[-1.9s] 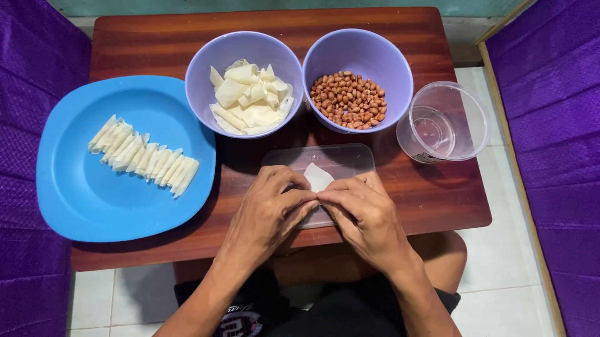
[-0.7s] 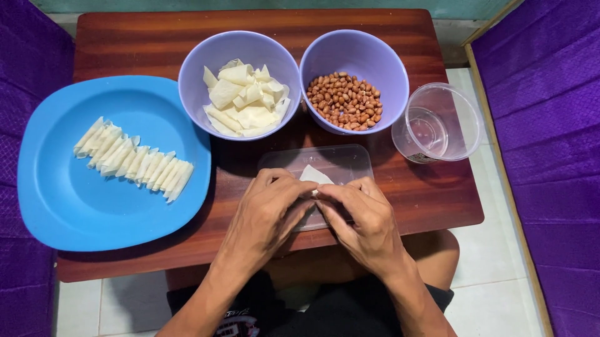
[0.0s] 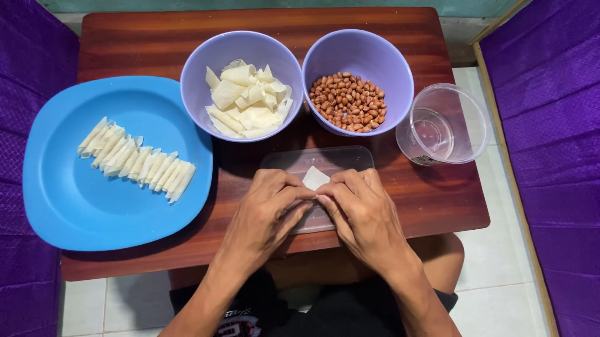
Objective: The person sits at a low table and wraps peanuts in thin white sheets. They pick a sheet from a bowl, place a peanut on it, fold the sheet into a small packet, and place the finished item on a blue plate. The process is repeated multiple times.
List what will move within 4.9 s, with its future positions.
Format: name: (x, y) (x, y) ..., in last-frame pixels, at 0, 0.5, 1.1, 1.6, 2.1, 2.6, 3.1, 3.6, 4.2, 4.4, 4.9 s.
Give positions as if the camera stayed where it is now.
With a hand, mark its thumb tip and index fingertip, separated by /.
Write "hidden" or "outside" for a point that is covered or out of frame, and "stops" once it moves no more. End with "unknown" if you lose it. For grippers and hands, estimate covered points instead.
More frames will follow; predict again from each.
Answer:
thin white wrapper sheet: (316, 182) (316, 182) (317, 182) (318, 179) (319, 179) (319, 176) (320, 174) (322, 182) (322, 191) (323, 197) (321, 198)
left hand: (308, 204)/(313, 198) (310, 195)/(311, 194) (313, 197)/(310, 195) (314, 194)/(313, 193) (313, 192)/(312, 191) (313, 189)/(313, 187) (314, 187)/(314, 185) (321, 190)/(321, 185) (319, 197)/(318, 190) (320, 199)/(326, 182) (319, 200)/(325, 192)
right hand: (322, 197)/(319, 196) (319, 202)/(316, 201) (321, 196)/(321, 195) (322, 193)/(320, 192) (321, 196)/(319, 193) (323, 189)/(322, 188) (324, 187)/(323, 186) (332, 185)/(325, 187) (330, 194)/(319, 197) (332, 195)/(314, 206) (324, 202)/(311, 211)

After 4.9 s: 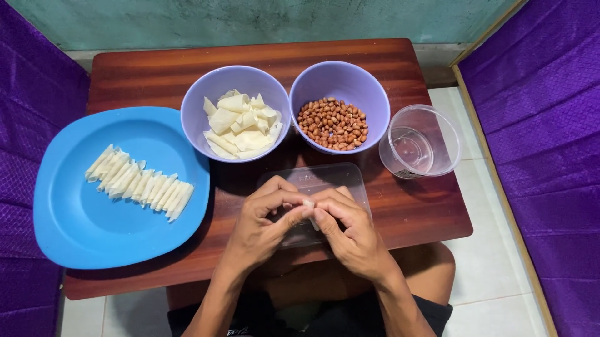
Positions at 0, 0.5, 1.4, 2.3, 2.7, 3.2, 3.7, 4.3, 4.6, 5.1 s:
thin white wrapper sheet: (311, 209) (317, 205) (311, 205) (310, 220) (321, 212) (331, 204) (314, 227) (311, 213) (305, 216) (158, 219)
left hand: (309, 211)/(315, 203) (319, 221)/(309, 210) (308, 213)/(313, 206) (311, 222)/(319, 209) (321, 231)/(323, 216) (313, 221)/(316, 224) (312, 214)/(317, 213) (309, 214)/(312, 206) (299, 217)/(301, 210) (78, 214)/(89, 204)
right hand: (313, 212)/(303, 222) (323, 204)/(308, 213) (317, 211)/(319, 212) (315, 222)/(308, 225) (326, 213)/(314, 218) (335, 204)/(316, 202) (313, 217)/(308, 223) (315, 214)/(311, 208) (309, 219)/(304, 212) (165, 220)/(166, 217)

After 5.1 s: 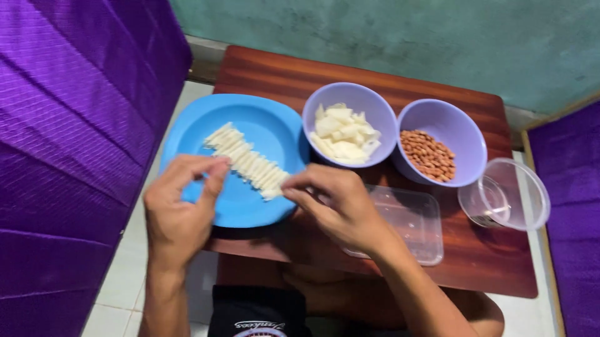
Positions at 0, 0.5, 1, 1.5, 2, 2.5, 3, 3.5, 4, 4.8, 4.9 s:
thin white wrapper sheet: (278, 192) (208, 134) (211, 141) (211, 129) stops
thin white wrapper sheet: hidden hidden hidden hidden hidden (344, 119) (344, 137) (384, 201) (391, 219) (413, 212) (402, 208)
left hand: (222, 169)/(226, 163) (197, 137)/(200, 131) (203, 140)/(204, 136) (218, 132)/(221, 125) (305, 137)/(310, 132) (323, 124)/(326, 98) (350, 144)/(347, 105) (389, 196)/(401, 172) (397, 219)/(407, 218) (377, 207)/(381, 205) (372, 203)/(377, 200)
right hand: (285, 194)/(281, 193) (219, 130)/(217, 129) (227, 134)/(221, 133) (245, 133)/(235, 134) (333, 137)/(332, 130) (356, 120)/(346, 109) (357, 148)/(348, 121) (384, 204)/(379, 175) (403, 223)/(406, 196) (435, 218)/(432, 215) (418, 227)/(416, 217)

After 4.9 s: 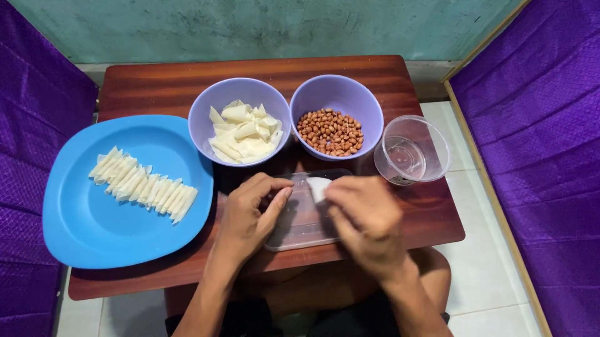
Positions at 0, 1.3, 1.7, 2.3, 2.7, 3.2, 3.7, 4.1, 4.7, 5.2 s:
thin white wrapper sheet: (319, 188) (312, 202) (312, 202) (312, 202) (310, 202) (307, 200) (309, 196) stops
left hand: (289, 192)/(294, 187) (308, 144)/(309, 134) (314, 136)/(311, 130) (313, 135)/(310, 128) (308, 221)/(310, 205) (303, 221)/(304, 218) (307, 224)/(308, 213) (310, 216)/(308, 210) (305, 215)/(309, 204) (306, 213)/(305, 210)
right hand: (332, 204)/(327, 195) (345, 124)/(336, 117) (333, 114)/(329, 109) (342, 108)/(336, 103) (323, 213)/(319, 206) (314, 224)/(310, 212) (318, 213)/(314, 212) (316, 220)/(314, 211) (314, 213)/(312, 210) (314, 213)/(310, 209)

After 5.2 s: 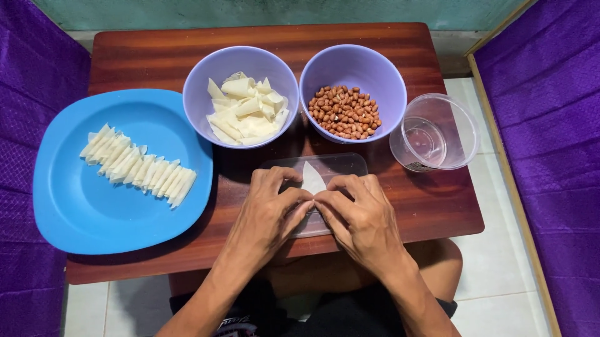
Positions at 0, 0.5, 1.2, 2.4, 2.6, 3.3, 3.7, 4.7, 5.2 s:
thin white wrapper sheet: (313, 182) (313, 179) (311, 177) (311, 185) (310, 185) (304, 197) (304, 195) (309, 199) (304, 201)
left hand: (311, 203)/(309, 200) (312, 198)/(310, 197) (310, 196)/(307, 194) (309, 200)/(306, 191) (308, 198)/(306, 190) (298, 202)/(295, 199) (300, 203)/(298, 200) (310, 211)/(308, 199) (310, 210)/(306, 202)
right hand: (319, 204)/(316, 200) (318, 197)/(317, 195) (317, 196)/(314, 194) (314, 201)/(311, 187) (314, 198)/(312, 189) (308, 201)/(298, 201) (309, 201)/(305, 199) (314, 208)/(301, 206) (313, 209)/(308, 204)

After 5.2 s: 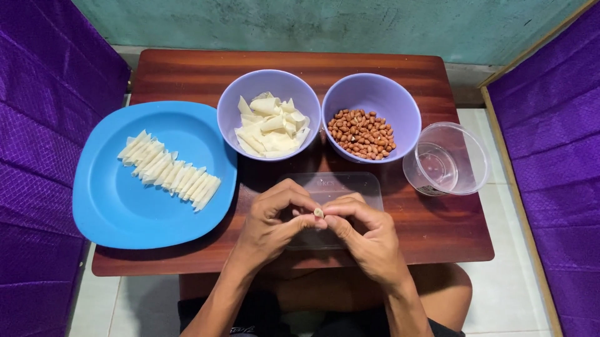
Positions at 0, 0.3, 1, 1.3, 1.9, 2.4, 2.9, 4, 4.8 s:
thin white wrapper sheet: (318, 213) (313, 214) (318, 218) (321, 210) (364, 202) (346, 207) (319, 214) (130, 171) (125, 145)
left hand: (325, 221)/(321, 214) (328, 228)/(320, 215) (314, 209)/(312, 211) (315, 209)/(317, 205) (352, 216)/(355, 212) (340, 216)/(337, 189) (327, 217)/(331, 208) (99, 164)/(109, 156) (129, 156)/(129, 149)
right hand: (327, 221)/(322, 216) (325, 225)/(313, 219) (317, 222)/(313, 218) (323, 216)/(317, 207) (361, 208)/(343, 203) (347, 211)/(332, 209) (329, 218)/(317, 227) (151, 170)/(156, 178) (140, 136)/(153, 143)

